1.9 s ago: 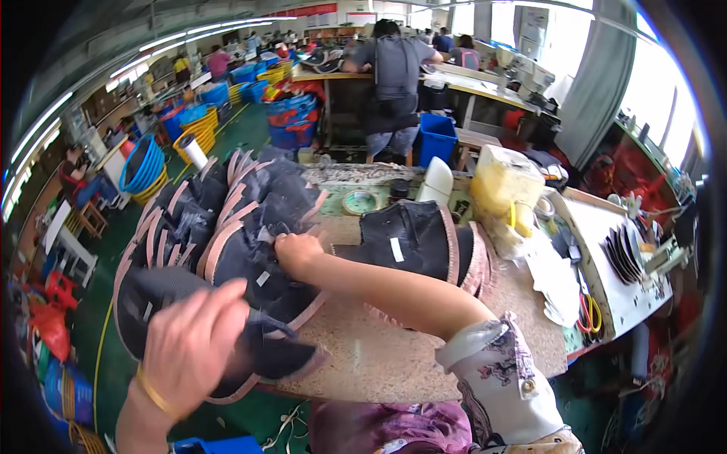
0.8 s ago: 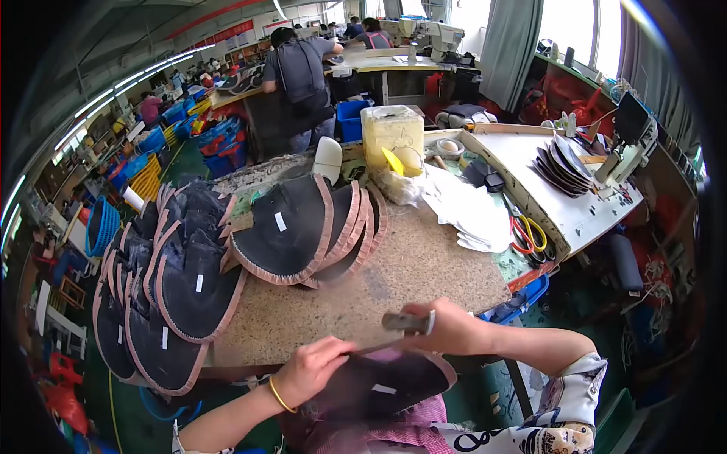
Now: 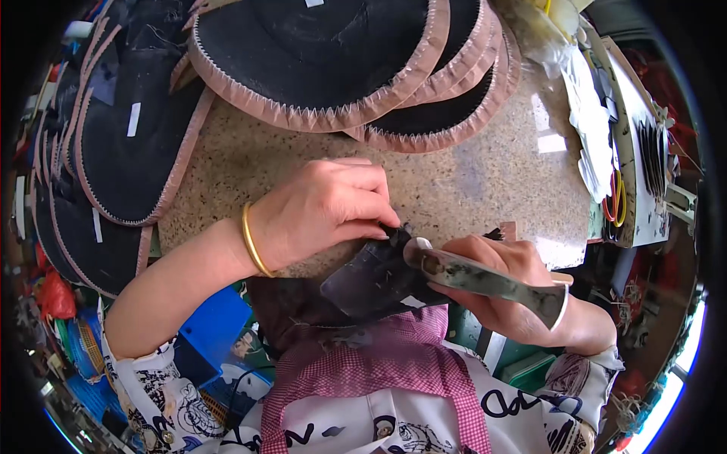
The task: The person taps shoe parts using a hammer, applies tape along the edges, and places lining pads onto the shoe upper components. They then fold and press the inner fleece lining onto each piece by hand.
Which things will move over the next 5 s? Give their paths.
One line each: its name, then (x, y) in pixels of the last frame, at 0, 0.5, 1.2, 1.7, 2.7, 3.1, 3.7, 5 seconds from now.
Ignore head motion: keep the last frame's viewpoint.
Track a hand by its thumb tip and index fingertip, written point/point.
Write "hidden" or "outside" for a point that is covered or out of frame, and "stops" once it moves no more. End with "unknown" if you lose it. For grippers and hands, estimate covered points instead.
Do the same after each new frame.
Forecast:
hammer with wooden handle: (488, 281) (492, 259) (477, 266) (472, 274) (468, 282) (478, 279) (477, 259) (465, 263)
black shoe upper with pink trim: (381, 284) (376, 275) (378, 266) (390, 270) (400, 278) (389, 283) (402, 273) (384, 265)
left hand: (377, 233)/(391, 218) (370, 241)/(379, 227) (357, 241)/(360, 217) (376, 264)/(374, 238) (373, 264)/(372, 243) (369, 270)/(368, 246) (373, 271)/(370, 253) (345, 257)/(351, 238)
right hand: (448, 294)/(447, 256) (438, 262)/(440, 235) (438, 269)/(429, 236) (433, 279)/(431, 248) (426, 275)/(437, 253) (438, 276)/(439, 252) (449, 257)/(436, 247) (424, 269)/(422, 230)

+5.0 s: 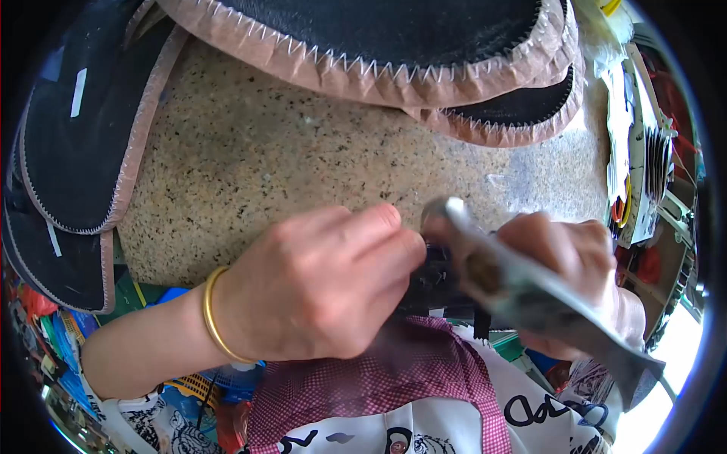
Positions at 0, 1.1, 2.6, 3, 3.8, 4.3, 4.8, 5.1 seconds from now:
hammer with wooden handle: (536, 297) (520, 295) (517, 288) (520, 286) (525, 280) (518, 265) (515, 273) (536, 269)
black shoe upper with pink trim: (437, 289) (394, 302) (393, 305) (394, 303) (406, 302) (419, 306) (411, 307) (424, 301)
left hand: (382, 274)/(395, 253) (355, 271)/(353, 254) (355, 292)/(348, 265) (351, 297)/(347, 267) (365, 295)/(355, 272) (375, 301)/(362, 293) (376, 318)/(367, 295) (395, 315)/(380, 285)
right hand: (481, 293)/(492, 254) (444, 296)/(453, 270) (428, 288)/(437, 266) (439, 291)/(439, 264) (437, 295)/(448, 266) (439, 286)/(448, 257) (449, 285)/(441, 256) (474, 264)/(482, 252)

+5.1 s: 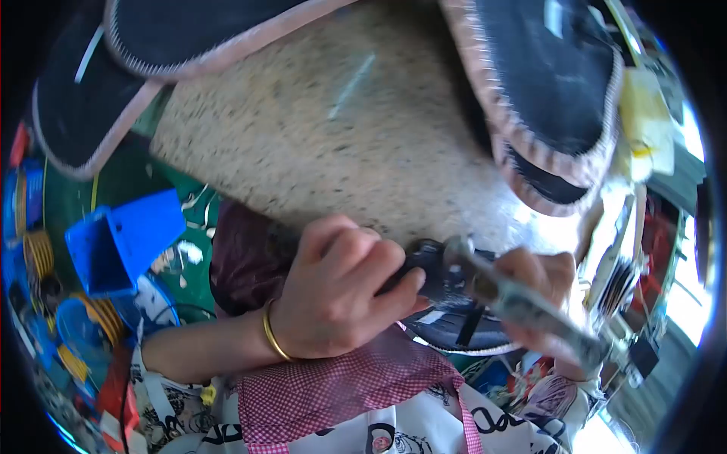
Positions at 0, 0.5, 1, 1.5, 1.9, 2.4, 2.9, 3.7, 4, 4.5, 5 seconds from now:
hammer with wooden handle: (525, 306) (581, 220) (578, 245) stops
black shoe upper with pink trim: (445, 301) (397, 288) (390, 185) (484, 215) (380, 231) (388, 227) (366, 253) (342, 243) (345, 246) (347, 251) outside
white tape strip with tan backing: hidden (523, 333) (496, 325) (506, 338) (546, 356) (585, 365) (457, 204) (467, 253) (467, 257) (487, 220) (578, 308)
left hand: (408, 308)/(418, 274) (439, 327)/(491, 292) (520, 170)/(557, 145) (566, 171)/(590, 149) (435, 185)/(503, 152) (465, 158)/(507, 107) (444, 198)/(472, 159) (465, 197)/(484, 175) (492, 241)/(524, 206) (496, 225)/(525, 213) unknown
right hand: (495, 282)/(506, 274) (584, 234)/(600, 224) (502, 339)/(498, 329) (511, 344)/(504, 344) (548, 367)/(539, 362) (632, 332)/(616, 323) (517, 250)/(496, 239) (538, 276)/(514, 266) (532, 273)/(515, 262) (505, 253)/(526, 258) (600, 303)/(582, 309)

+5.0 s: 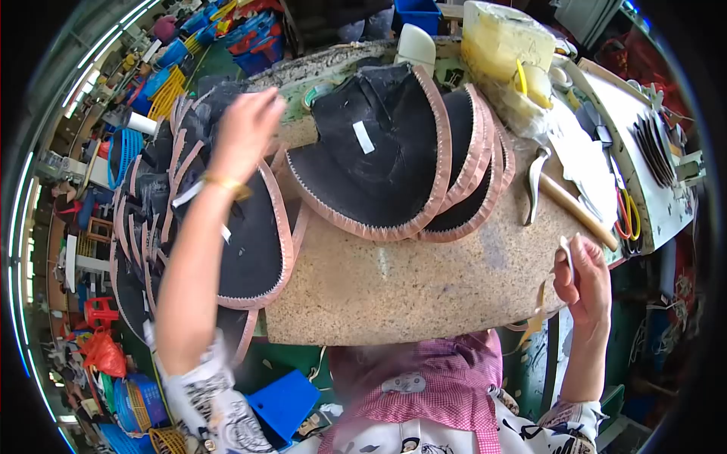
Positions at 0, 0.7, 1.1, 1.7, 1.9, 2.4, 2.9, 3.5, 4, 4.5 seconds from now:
black shoe upper with pink trim: (369, 148) (416, 341) (415, 346) (417, 344) (419, 344) (248, 246) stops
black shoe upper with pink trim: (460, 136) (460, 136) (460, 136) (460, 136) (460, 136) (460, 136) (414, 132) (411, 330) (410, 326) (417, 321)
white tape strip with tan backing: (561, 255) (425, 294) (407, 289) (480, 286) (493, 290) (590, 248) (600, 266) (408, 292) (432, 283) (484, 272)
left hand: (280, 105)/(274, 91) (407, 298)/(409, 266) (400, 301)/(405, 273) (436, 285)/(442, 262) (441, 283)/(444, 271) (207, 177)/(207, 145) (389, 73)/(372, 40) (395, 301)/(399, 263) (391, 277)/(398, 252) (442, 271)/(443, 245)
right hand: (576, 232)/(561, 255) (450, 294)/(438, 289) (422, 302)/(417, 294) (517, 273)/(509, 280) (501, 287)/(506, 272) (598, 237)/(589, 263) (609, 261)/(591, 270) (427, 296)/(419, 289) (455, 279)/(452, 286) (517, 246)/(500, 251)

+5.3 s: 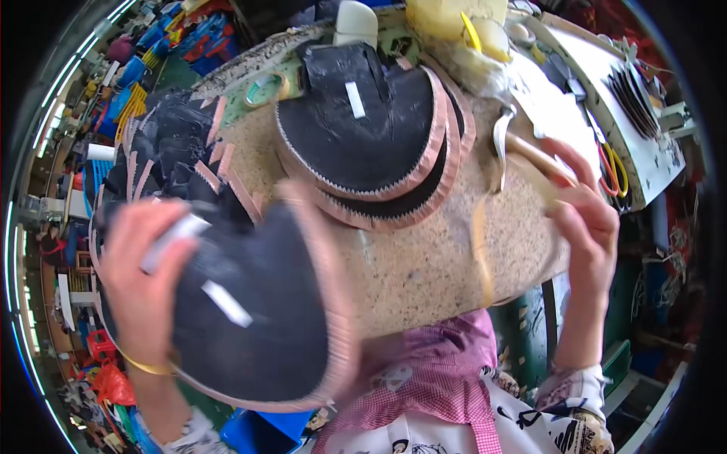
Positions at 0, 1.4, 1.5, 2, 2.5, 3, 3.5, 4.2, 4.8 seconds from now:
black shoe upper with pink trim: (233, 304) (183, 259) stops
black shoe upper with pink trim: (357, 119) (388, 330) (376, 290) (378, 199) (392, 325) (390, 307) (388, 304) (392, 322) (384, 325)
black shoe upper with pink trim: hidden hidden hidden (395, 260) (378, 186) stops
white tape strip with tan backing: (511, 210) (426, 161) (453, 148) (441, 113) (429, 136) (414, 257) (410, 253) (364, 286) (397, 279)
left hand: (182, 242)/(176, 210) (360, 328)/(338, 290) (335, 263)/(295, 204) (346, 178)/(328, 134) (363, 295)/(308, 234) (328, 286)/(330, 272) (344, 272)/(348, 266) (356, 295)/(354, 244) (346, 277)/(351, 244)
right hand: (554, 211)/(546, 211) (390, 118)/(387, 133) (431, 93)/(413, 110) (399, 57)/(390, 72) (406, 52)/(386, 72) (417, 271)/(408, 266) (413, 261)/(408, 258) (382, 286)/(374, 283) (422, 285)/(415, 283)

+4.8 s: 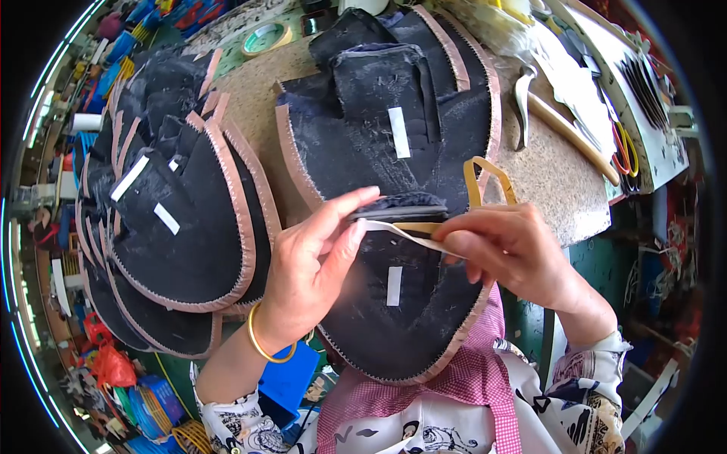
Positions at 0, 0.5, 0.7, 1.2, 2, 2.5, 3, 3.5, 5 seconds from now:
black shoe upper with pink trim: (395, 288) (400, 291) (402, 292) (359, 303) (178, 217) stops
black shoe upper with pink trim: (396, 133) (396, 133) (396, 133) (396, 133) (449, 300) (422, 289) (424, 290) (445, 283) (191, 186)
black shoe upper with pink trim: (369, 34) (369, 34) (369, 34) (369, 34) (369, 34) (369, 34) (369, 34) (369, 34) (441, 116)
white tape strip with tan backing: (423, 233) (489, 236) (508, 236) (541, 232) (586, 204) (538, 220) (453, 235) (507, 225) (615, 191)
left hand: (364, 229)/(369, 190) (448, 241)/(447, 192) (446, 226)/(447, 200) (355, 249)/(355, 216) (399, 175)/(402, 103) (399, 265)/(401, 210) (399, 248)/(404, 204) (462, 229)/(462, 204) (413, 85)/(438, 75)
right hand: (454, 240)/(442, 238) (524, 216)/(504, 221) (535, 203)/(520, 203) (514, 207)/(529, 219) (627, 183)/(612, 183) (407, 239)/(420, 240) (473, 224)/(471, 245) (530, 199)/(515, 214) (635, 182)/(610, 174)

